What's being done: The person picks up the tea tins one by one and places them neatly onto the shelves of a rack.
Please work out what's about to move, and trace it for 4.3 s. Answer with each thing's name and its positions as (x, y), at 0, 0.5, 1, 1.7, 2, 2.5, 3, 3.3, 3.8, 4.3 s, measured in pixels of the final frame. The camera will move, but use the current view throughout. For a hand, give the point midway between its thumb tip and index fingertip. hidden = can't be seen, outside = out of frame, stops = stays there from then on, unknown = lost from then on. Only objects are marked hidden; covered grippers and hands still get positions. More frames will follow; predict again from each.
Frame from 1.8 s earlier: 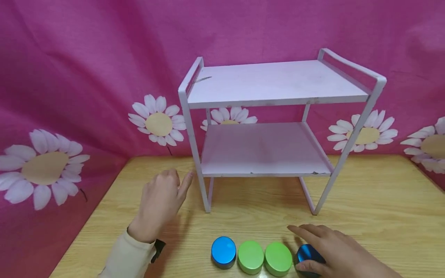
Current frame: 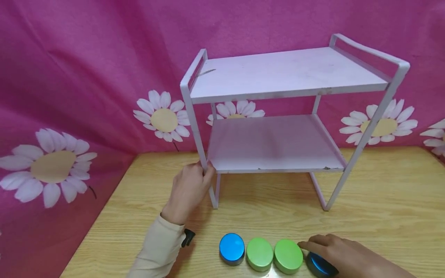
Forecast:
blue tea tin: (321, 262) (321, 262) (321, 262) (321, 262) (321, 262) (321, 262) (318, 255) (318, 255) (312, 244) (318, 232)
right hand: (307, 261) (309, 257) (308, 258) (305, 258) (304, 257) (307, 257) (310, 258) (308, 257) (303, 248) (310, 230)

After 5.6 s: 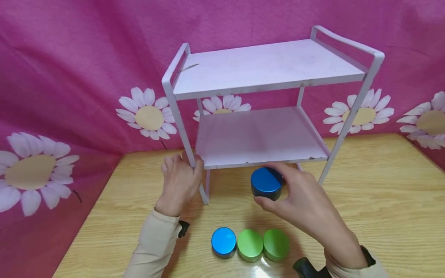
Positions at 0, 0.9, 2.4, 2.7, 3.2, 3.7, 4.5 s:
blue tea tin: (266, 184) (240, 168) (231, 156) (228, 151) (227, 149) (224, 148) (218, 149)
right hand: (259, 180) (238, 166) (228, 155) (227, 151) (226, 147) (225, 147) (220, 149)

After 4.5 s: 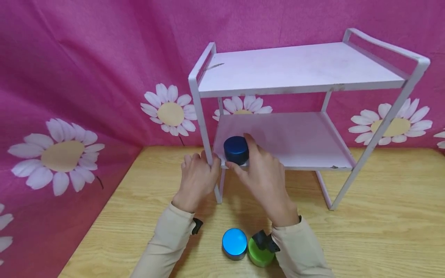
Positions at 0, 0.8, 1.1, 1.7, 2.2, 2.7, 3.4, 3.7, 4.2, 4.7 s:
right hand: (238, 150) (241, 153) (246, 153) (259, 151) (262, 158) (289, 161) (308, 194) (301, 213) (294, 231) (288, 249)

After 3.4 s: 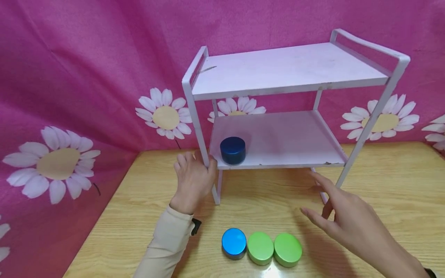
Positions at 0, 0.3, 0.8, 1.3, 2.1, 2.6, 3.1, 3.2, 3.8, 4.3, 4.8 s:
green tea tin: (288, 249) (288, 249) (288, 249) (288, 249) (287, 249) (288, 250) (290, 250) (289, 251) (289, 249) (291, 243) (286, 232)
right hand: (303, 191) (297, 210) (292, 228) (286, 246) (283, 247) (284, 250) (284, 249) (284, 249) (287, 250) (285, 243) (280, 229)

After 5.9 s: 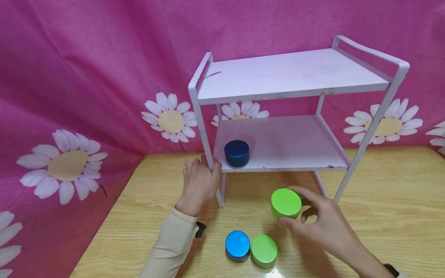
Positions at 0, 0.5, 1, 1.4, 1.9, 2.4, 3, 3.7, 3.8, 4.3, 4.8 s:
green tea tin: (286, 205) (282, 190) (277, 173) (271, 164) (268, 151) stops
right hand: (283, 202) (278, 188) (274, 172) (268, 162) (266, 150) (266, 150) (266, 149) (266, 150) (266, 150) (274, 150) (284, 152)

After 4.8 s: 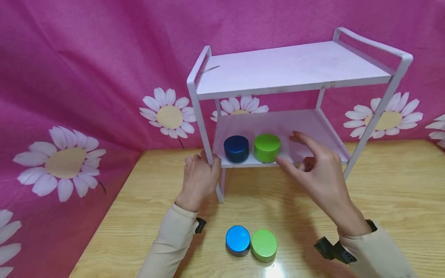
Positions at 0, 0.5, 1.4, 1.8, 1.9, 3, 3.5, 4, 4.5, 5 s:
green tea tin: (264, 245) (264, 245) (264, 245) (264, 245) (264, 245) (264, 245) (264, 245) (264, 245) (265, 245) (271, 239)
right hand: (284, 147) (295, 165) (291, 195) (289, 213) (287, 218) (269, 233) (262, 242) (261, 242) (262, 242) (266, 236)

